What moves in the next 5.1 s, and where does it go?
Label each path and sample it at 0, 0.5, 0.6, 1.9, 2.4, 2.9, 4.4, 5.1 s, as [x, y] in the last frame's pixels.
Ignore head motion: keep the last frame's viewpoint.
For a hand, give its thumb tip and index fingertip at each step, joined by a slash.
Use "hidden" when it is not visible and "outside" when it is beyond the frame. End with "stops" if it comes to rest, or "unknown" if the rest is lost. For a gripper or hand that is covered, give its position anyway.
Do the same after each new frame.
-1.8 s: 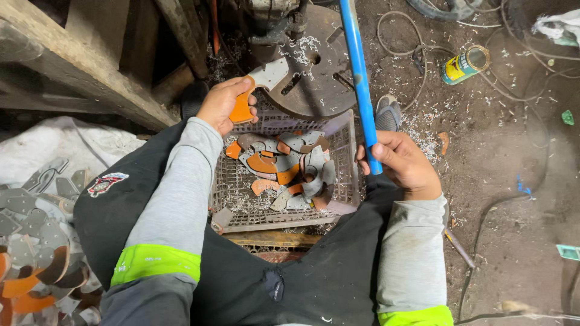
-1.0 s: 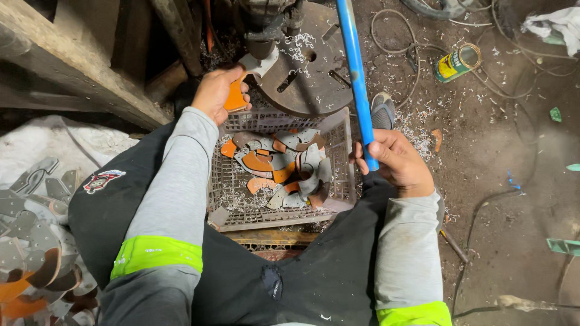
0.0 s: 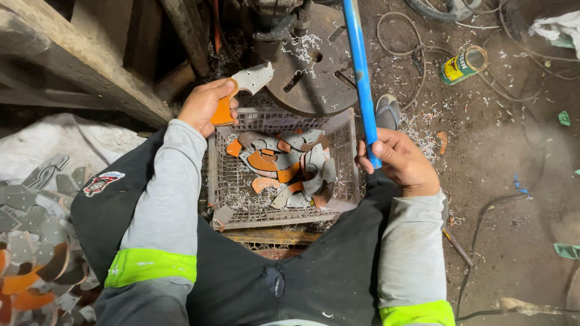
orange and gray curved plate: [238, 88] [234, 88] [232, 99] hidden hidden hidden hidden hidden
brown and gray curved plate: hidden hidden hidden hidden hidden hidden [299, 146] [264, 79]
left hand: [231, 84]/[242, 85] [226, 86]/[235, 87] [227, 98]/[232, 102] [8, 181]/[24, 188] [126, 153]/[120, 156] [267, 174]/[268, 163] [283, 170]/[292, 164] [260, 99]/[254, 79]
right hand: [377, 147]/[364, 154] [378, 141]/[360, 147] [391, 151]/[372, 156] [372, 141]/[356, 144] [371, 143]/[355, 144] [365, 142]/[350, 143] [361, 141]/[349, 141] [360, 142]/[349, 141]

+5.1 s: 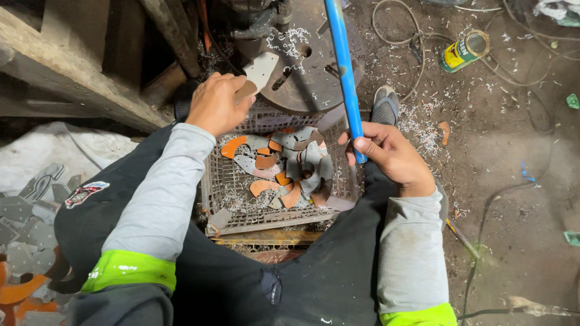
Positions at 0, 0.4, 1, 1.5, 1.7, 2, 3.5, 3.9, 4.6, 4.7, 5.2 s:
blue drill press lever: [347, 77] [347, 77] [340, 63] [334, 53] [351, 76] [335, 55] [344, 71] [354, 79] [345, 74] [355, 81] [347, 75]
brown and gray curved plate: [254, 80] [254, 79] [257, 79] [256, 80] [255, 79] [255, 80] [247, 72] [245, 73] [243, 72] [244, 75] [262, 111]
left hand: [250, 101]/[243, 80] [249, 99]/[243, 77] [247, 99]/[247, 82] [246, 99]/[246, 80] [246, 97]/[247, 78] [244, 98]/[245, 78] [240, 91]/[236, 72] [239, 93]/[238, 78] [236, 92]/[234, 73] [237, 93]/[235, 75] [251, 132]/[250, 130]
right hand: [354, 144]/[343, 142] [352, 143]/[342, 142] [339, 131]/[335, 132] [340, 125]/[339, 122] [367, 151]/[354, 154] [335, 125]/[330, 127] [346, 136]/[339, 139] [365, 146]/[353, 154] [349, 137]/[339, 140] [372, 149]/[357, 154] [363, 146]/[350, 151]

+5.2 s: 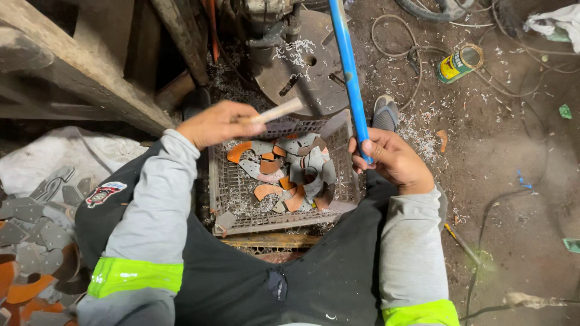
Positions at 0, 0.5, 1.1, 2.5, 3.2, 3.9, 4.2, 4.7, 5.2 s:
blue drill press lever: [352, 80] [353, 82] [341, 74] [357, 84] [354, 79] [353, 79] [365, 83] [357, 85] [369, 86]
brown and gray curved plate: [270, 114] [245, 90] [244, 90] [311, 246] [253, 87] [258, 87] [256, 87] [251, 85] [249, 84]
left hand: [260, 133]/[258, 133] [243, 110]/[234, 92] [243, 109]/[234, 90] [286, 238]/[298, 228] [250, 78]/[254, 88] [256, 78]/[258, 90] [255, 77]/[257, 89] [247, 70]/[250, 81] [247, 75]/[249, 86]
right hand: [366, 146]/[354, 151] [363, 145]/[351, 149] [344, 133]/[337, 139] [373, 153]/[365, 160] [364, 147]/[354, 153] [354, 144]/[346, 148] [378, 145]/[365, 157] [381, 154]/[364, 161] [393, 154]/[379, 167]

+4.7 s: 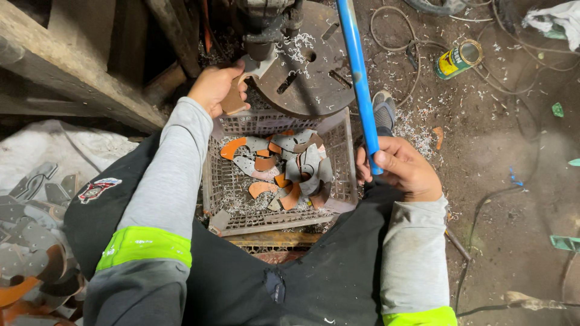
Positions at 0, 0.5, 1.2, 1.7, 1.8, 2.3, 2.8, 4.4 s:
blue drill press lever: [361, 83] [373, 86] [363, 84] [365, 85] [367, 82] [361, 81] [359, 81] [368, 86]
brown and gray curved plate: [246, 78] [244, 78] [235, 89] [226, 113] [233, 118] [244, 127] [245, 130] hidden
left hand: [242, 62]/[245, 74] [242, 68]/[244, 79] [231, 79]/[237, 89] [229, 102]/[238, 103] [243, 117]/[244, 112] [256, 113]/[242, 128] [258, 116]/[249, 135] [38, 168]/[30, 154]
right hand: [384, 156]/[365, 163] [397, 158]/[380, 170] [382, 155]/[367, 163] [389, 161]/[378, 165] [380, 159]/[370, 161] [371, 154]/[362, 161] [366, 151]/[353, 157] [370, 147]/[351, 151]

